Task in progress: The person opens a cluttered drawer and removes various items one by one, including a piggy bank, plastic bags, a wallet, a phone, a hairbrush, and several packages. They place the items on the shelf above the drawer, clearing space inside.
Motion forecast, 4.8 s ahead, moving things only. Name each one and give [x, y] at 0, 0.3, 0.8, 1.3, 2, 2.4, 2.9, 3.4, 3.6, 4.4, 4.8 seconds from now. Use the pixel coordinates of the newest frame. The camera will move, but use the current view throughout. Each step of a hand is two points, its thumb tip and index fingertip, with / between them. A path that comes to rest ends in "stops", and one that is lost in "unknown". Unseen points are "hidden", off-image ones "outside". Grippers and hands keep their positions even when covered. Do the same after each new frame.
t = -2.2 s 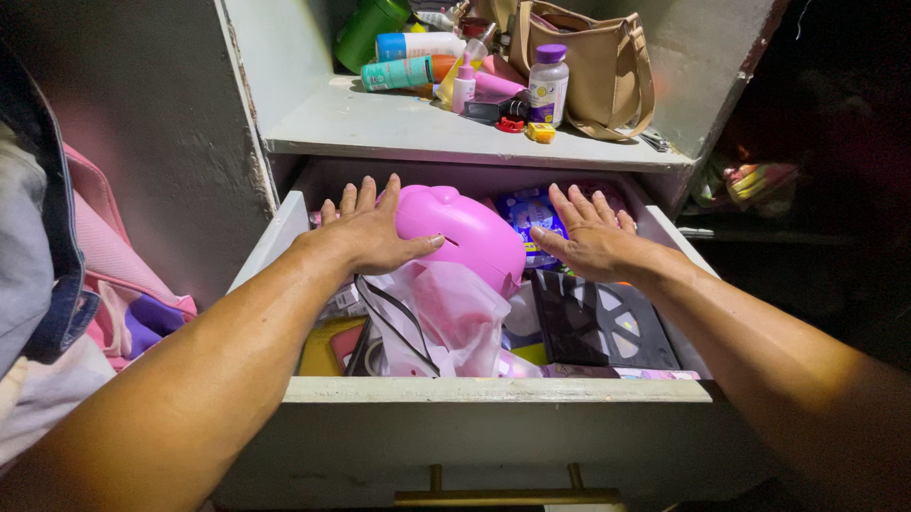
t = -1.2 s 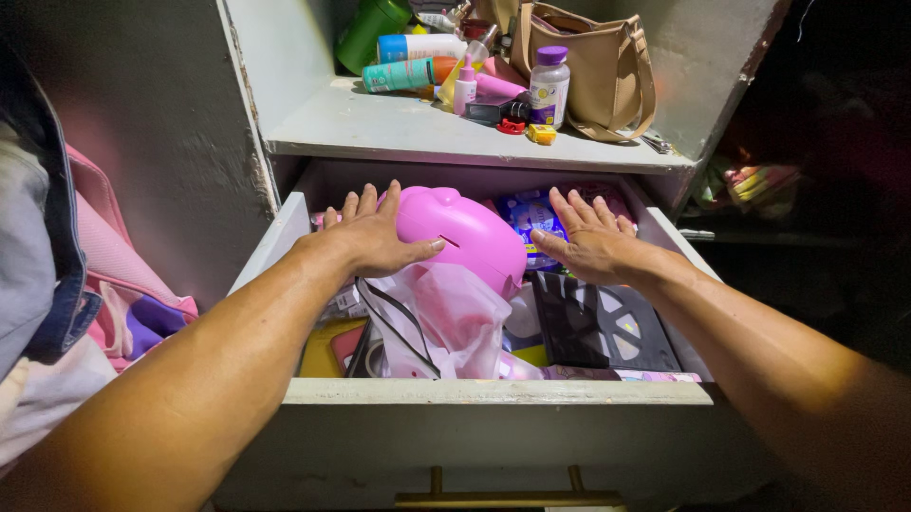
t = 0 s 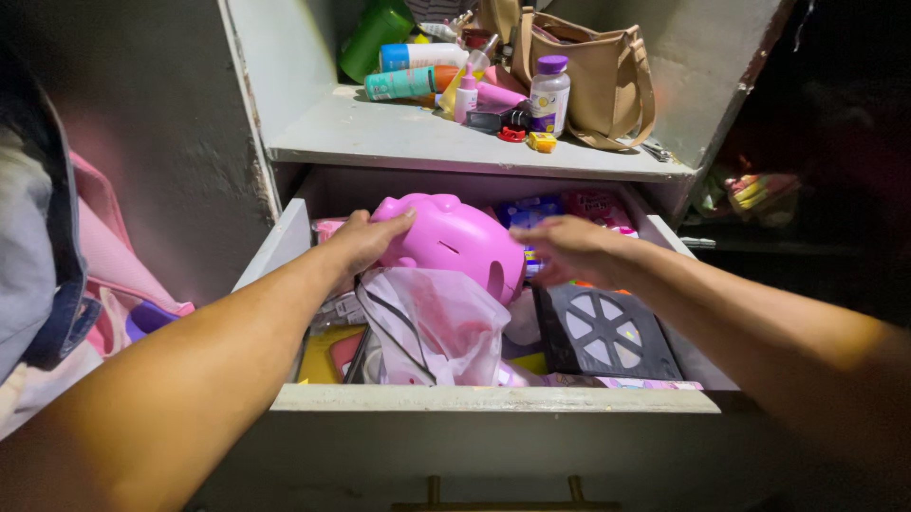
pink piggy bank: [450, 247] [451, 247] [455, 250] [440, 204] [425, 206] [404, 193] [380, 222] [237, 226] [54, 244] [3, 299] [37, 310]
left hand: [412, 210]/[382, 222] [405, 198]/[416, 224] [402, 217]/[402, 230] [364, 142]/[401, 173] [298, 130]/[365, 159] [343, 144]/[368, 182] [264, 139]/[359, 171] [78, 123]/[208, 156] outside/[82, 157] [46, 293]/[13, 300] [92, 305]/[58, 322]
right hand: [513, 231]/[523, 247] [495, 240]/[498, 280] [505, 239]/[503, 274] [524, 175]/[506, 207] [509, 179]/[456, 199] [465, 180]/[456, 177] [474, 164]/[422, 256] [334, 162]/[291, 224] [215, 149]/[173, 203] [81, 190]/[107, 252] [98, 209]/[142, 256]

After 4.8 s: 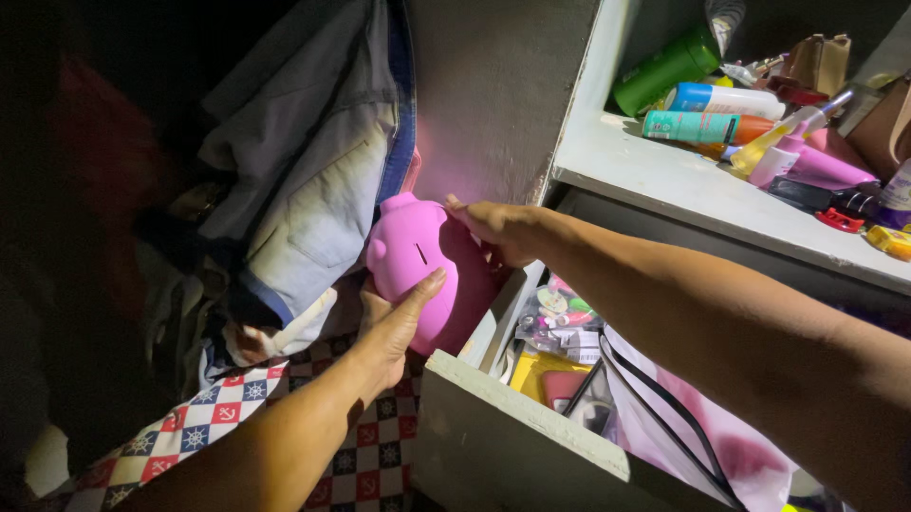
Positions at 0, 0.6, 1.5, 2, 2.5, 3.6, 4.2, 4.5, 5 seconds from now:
pink piggy bank: [430, 272] [386, 346] outside outside outside hidden hidden hidden hidden
translucent pouch with pink contents: [690, 424] [690, 424] [690, 424] [690, 424] [690, 424] [690, 424] [690, 424] [687, 424] [695, 406]
left hand: [443, 275]/[393, 271] [373, 284]/[293, 289] outside [121, 493]/[21, 458] [476, 298]/[458, 240] [615, 347]/[606, 293] [607, 360]/[644, 329] [692, 415]/[665, 384] [717, 315]/[706, 312]
right hand: [453, 196]/[452, 239] [393, 246]/[405, 271] [91, 487]/outside [236, 436]/[177, 439] [462, 254]/[476, 240] [787, 376]/[805, 334] [783, 374]/[781, 360] [787, 405]/[764, 378] [765, 451]/[738, 384]

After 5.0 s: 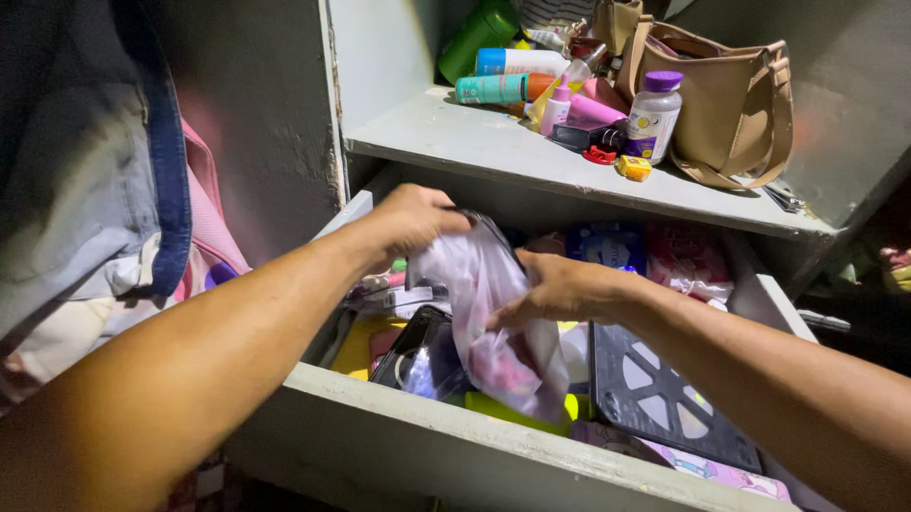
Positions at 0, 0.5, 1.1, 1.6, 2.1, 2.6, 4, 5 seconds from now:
translucent pouch with pink contents: [488, 313] [483, 273] [484, 264] [463, 222] [488, 175] [432, 105] [230, 262] [236, 246]
left hand: [466, 226]/[466, 226] [424, 211]/[431, 192] [462, 276]/[468, 254] [447, 220]/[451, 215] [456, 219]/[464, 186] [428, 128]/[418, 129] [221, 297]/[236, 276] [382, 280]/[388, 249]
right hand: [491, 327]/[496, 282] [515, 258]/[500, 266] [489, 209]/[475, 217] [471, 242]/[459, 254] [499, 219]/[484, 180] [506, 211]/[505, 199] [319, 249]/[316, 240] [457, 258]/[453, 254]

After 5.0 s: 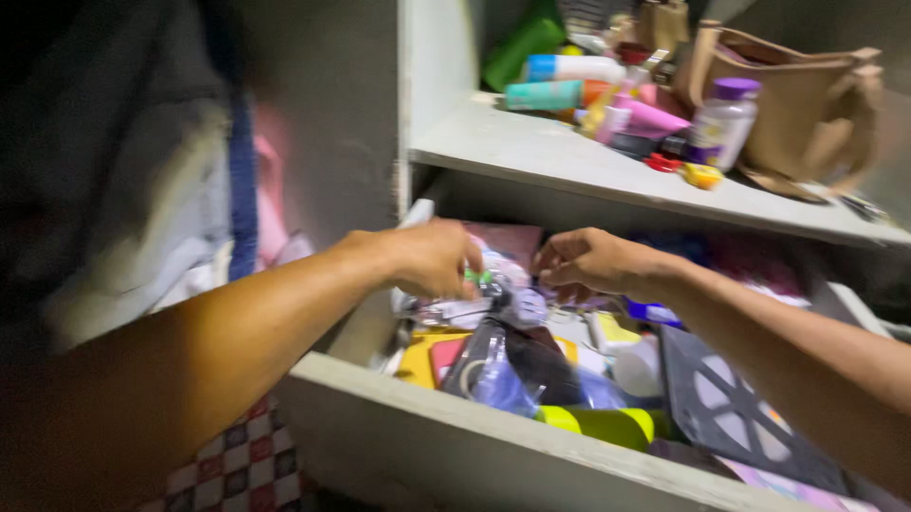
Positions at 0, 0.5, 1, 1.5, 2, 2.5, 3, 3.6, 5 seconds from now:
black plastic panel with round vent: [740, 408] [740, 408] [760, 414] [708, 351] [693, 296] [678, 302] [698, 295] [696, 277] [602, 249]
purple cartoon wallet: [762, 479] [762, 479] [762, 479] [762, 479] [762, 479] [762, 479] [790, 506] [717, 436] [617, 318]
left hand: [475, 303]/[474, 270] [635, 414]/[604, 356] [718, 396]/[698, 402] [659, 306]/[650, 324] [547, 390]/[540, 338] [573, 385]/[572, 354] outside/[706, 484] [678, 398]/[676, 392] [576, 263]/[584, 251]
right hand: [543, 280]/[536, 274] [739, 347]/[715, 329] [791, 357]/[762, 338] [774, 360]/[750, 331] [782, 306]/[764, 300] [771, 309]/[754, 301] [792, 305]/[774, 295] [788, 291]/[773, 283] [667, 303]/[641, 300]

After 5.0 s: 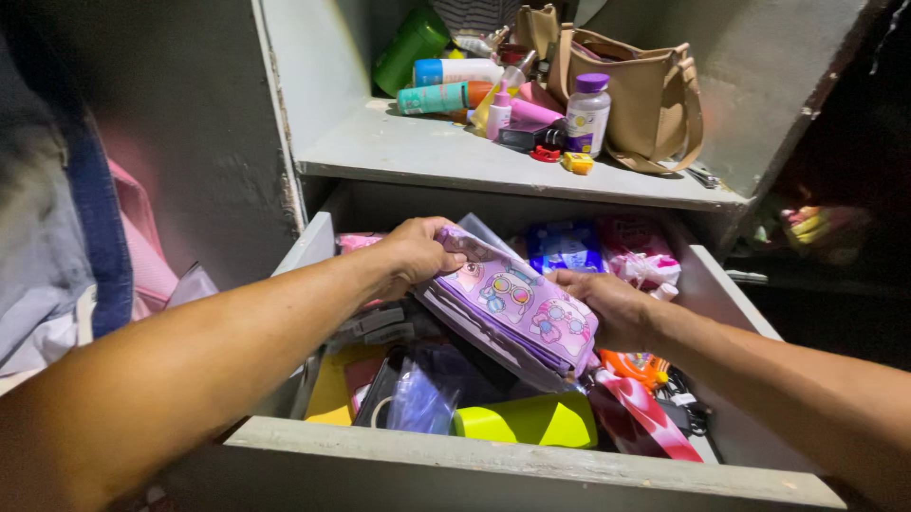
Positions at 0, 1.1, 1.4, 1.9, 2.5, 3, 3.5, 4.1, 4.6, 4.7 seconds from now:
black plastic panel with round vent: [491, 242] [179, 204] [157, 191] [112, 202] [96, 331] [109, 469] hidden hidden hidden hidden
purple cartoon wallet: [508, 306] [246, 194] [57, 238] outside outside outside outside stops
blue transparent plastic bags: [434, 391] [434, 391] [434, 391] [434, 391] [434, 391] [434, 391] [434, 391] [434, 391] [434, 391] [457, 400]
left hand: [465, 259]/[472, 246] [228, 158]/[259, 185] [63, 218]/[77, 223] [1, 234]/[46, 234] outside outside [31, 449]/[13, 419] [349, 336]/[324, 309] [436, 397]/[404, 364] [437, 396]/[409, 364]
right hand: [548, 285]/[528, 285] [301, 184]/[284, 195] [156, 225]/[140, 266] [116, 256]/[136, 296] [96, 328]/[147, 325] [79, 414]/[65, 406] [84, 341]/[72, 310] [441, 286]/[435, 263] [545, 385]/[509, 335] [542, 403]/[500, 352]

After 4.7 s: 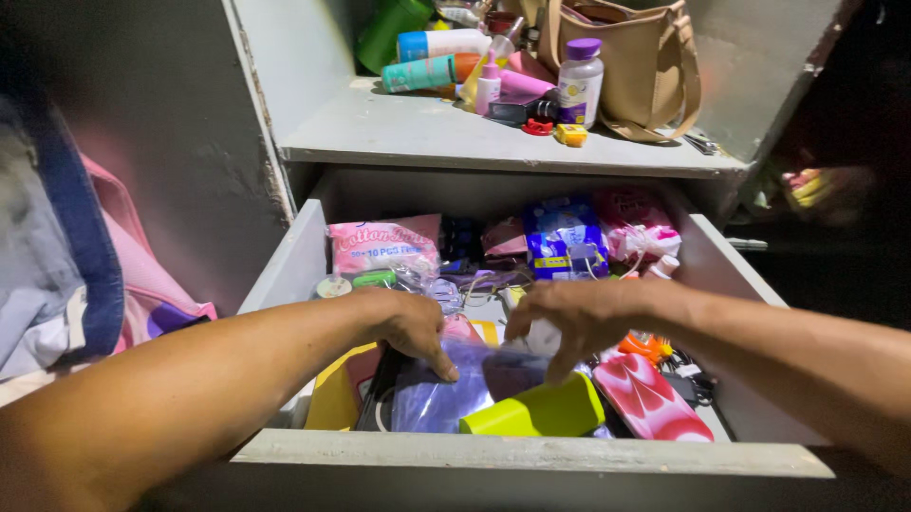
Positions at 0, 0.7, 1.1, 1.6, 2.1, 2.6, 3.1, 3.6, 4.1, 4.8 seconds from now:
blue transparent plastic bags: [470, 387] [425, 361] [387, 325] [438, 312] [474, 211] [485, 235] [563, 222] [562, 234] [527, 206] [393, 123]
black phone with white ring: [384, 394] [323, 380] [276, 345] [331, 316] [335, 312] [344, 313] [424, 290] [429, 358] [403, 272] [352, 114]
phone in pink case: [367, 370] [367, 370] [367, 370] [367, 370] [367, 370] [367, 370] [367, 370] [426, 384] [408, 294] [337, 149]
left hand: [449, 384]/[418, 353] [426, 328]/[424, 298] [370, 283]/[379, 266] [381, 271]/[372, 240] [380, 231]/[366, 206] [382, 268]/[354, 263] [407, 356]/[400, 249] [423, 406]/[421, 320] [401, 313]/[394, 297] [375, 142]/[333, 119]
right hand: [555, 385]/[510, 336] [572, 414]/[543, 370] [549, 408]/[532, 379] [498, 286]/[508, 266] [537, 200]/[532, 181] [527, 246]/[511, 222] [614, 221]/[597, 208] [615, 228]/[592, 215] [590, 212]/[564, 189] [413, 134]/[399, 118]

